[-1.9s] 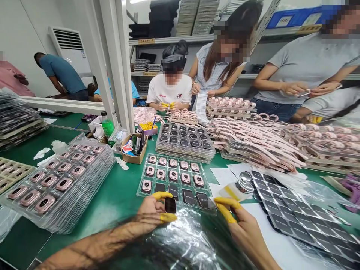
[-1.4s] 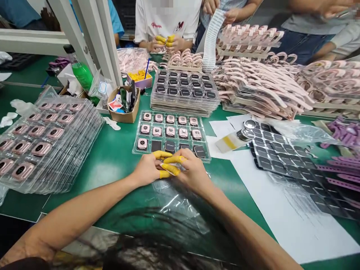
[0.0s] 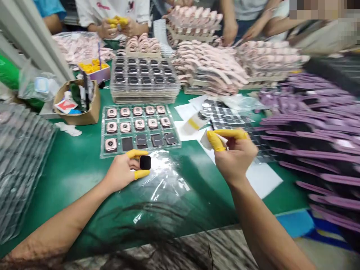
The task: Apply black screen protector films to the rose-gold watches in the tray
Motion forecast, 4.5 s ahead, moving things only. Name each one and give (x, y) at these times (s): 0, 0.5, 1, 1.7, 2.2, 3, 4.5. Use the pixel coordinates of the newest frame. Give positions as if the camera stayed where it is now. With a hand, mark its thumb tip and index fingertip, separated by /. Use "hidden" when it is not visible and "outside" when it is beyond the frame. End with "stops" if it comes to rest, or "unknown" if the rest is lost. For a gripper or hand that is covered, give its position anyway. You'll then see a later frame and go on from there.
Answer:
rose-gold watch: (145, 163) (146, 172) (136, 155) (158, 173) (157, 172) (155, 168) (144, 155)
white wiping cloth: (172, 153) (197, 153) stops
clear sheet of black films: (260, 146) (247, 128) (333, 118) (146, 199) (143, 196) (141, 190) (141, 190)
left hand: (152, 174)/(148, 156) (150, 174)/(158, 169) (145, 170)/(138, 145) (161, 191)/(162, 167) (161, 188)/(160, 168) (160, 183)/(158, 163) (152, 167)/(143, 149)
right hand: (202, 135)/(204, 135) (253, 147)/(259, 136) (282, 145)/(281, 132) (174, 202)/(164, 192) (171, 206)/(163, 194) unknown

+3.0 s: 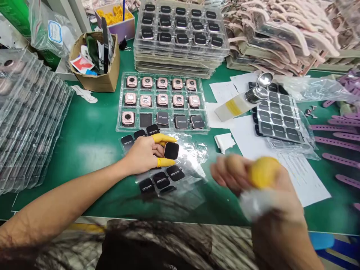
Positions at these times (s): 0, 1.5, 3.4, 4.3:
rose-gold watch: (171, 151) (162, 134) (146, 121) (146, 121)
rose-gold watch: (128, 119) (128, 119) (161, 141) (159, 147)
black screen protector film: hidden (162, 134) (146, 120) (146, 120)
left hand: (176, 167)/(175, 145) (171, 148)/(162, 127) (172, 155)/(165, 133) (170, 158)/(166, 142)

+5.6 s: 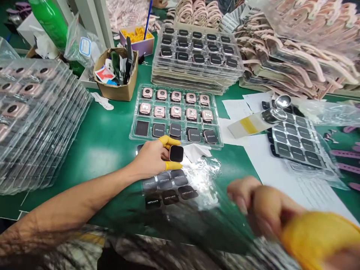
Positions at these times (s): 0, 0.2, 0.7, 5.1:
rose-gold watch: (176, 154) (174, 155) (176, 160) (143, 127)
rose-gold watch: (145, 109) (145, 109) (145, 109) (177, 156)
black screen protector film: hidden (185, 154) (178, 159) (143, 127)
right hand: (233, 226)/(234, 228) (186, 149)/(188, 148) (181, 153)/(183, 151) unknown

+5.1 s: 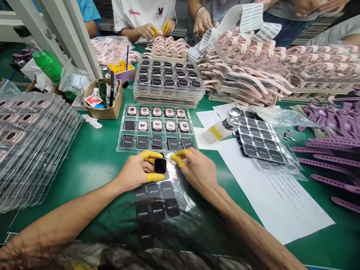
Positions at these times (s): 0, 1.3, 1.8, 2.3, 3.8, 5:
black screen protector film: (146, 241) (146, 241) (144, 219) (189, 226) (162, 166) hidden
left hand: (166, 180)/(162, 161) (163, 178)/(162, 158) (163, 178)/(163, 159) (164, 179)/(162, 161) (164, 179)/(164, 161) (142, 129)/(142, 126)

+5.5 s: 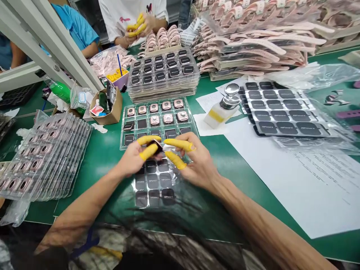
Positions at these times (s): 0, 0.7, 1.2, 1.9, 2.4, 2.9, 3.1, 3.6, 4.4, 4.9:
rose-gold watch: (156, 147) (158, 152) (161, 155) (160, 156) (160, 156) (158, 158) (158, 159) (160, 156) stops
white wiping cloth: (175, 148) (175, 148) (175, 148) (175, 148) (166, 152) (157, 152) (157, 159) (176, 154) stops
left hand: (157, 142)/(158, 136) (166, 165)/(163, 146) (166, 167)/(166, 150) stops
right hand: (170, 152)/(164, 146) (179, 171)/(177, 160) (181, 185)/(167, 171) (184, 160)/(190, 151) (168, 152)/(171, 154) (160, 156)/(159, 155) (157, 152)/(158, 153) (177, 196)/(172, 190) (171, 191)/(167, 181) (169, 187)/(167, 180)

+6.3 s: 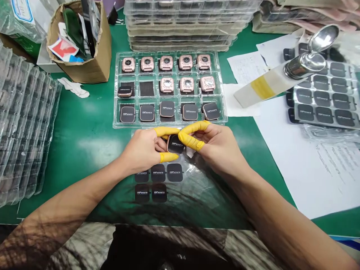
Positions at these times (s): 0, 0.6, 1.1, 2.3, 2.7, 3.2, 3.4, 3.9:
rose-gold watch: (175, 144) (175, 144) (163, 132) (145, 87) stops
rose-gold watch: (166, 85) (166, 85) (166, 85) (171, 134) (171, 140) (171, 139) (171, 140) (172, 138)
white wiping cloth: (190, 151) (190, 151) (190, 151) (190, 151) (190, 151) (188, 136) (178, 142) (196, 131)
black screen protector film: (176, 144) (176, 144) (164, 132) (145, 85) stops
left hand: (177, 158)/(178, 135) (178, 159)/(177, 136) (173, 121)/(160, 121) (189, 139)/(168, 124) (184, 159)/(175, 129) (180, 156)/(174, 130) (179, 158)/(175, 133) (181, 156)/(175, 130)
right hand: (173, 141)/(180, 136) (172, 139)/(180, 133) (169, 139)/(166, 142) (195, 138)/(183, 133) (195, 165)/(197, 163) (188, 137)/(181, 139) (173, 139)/(170, 140) (174, 191)/(167, 181)

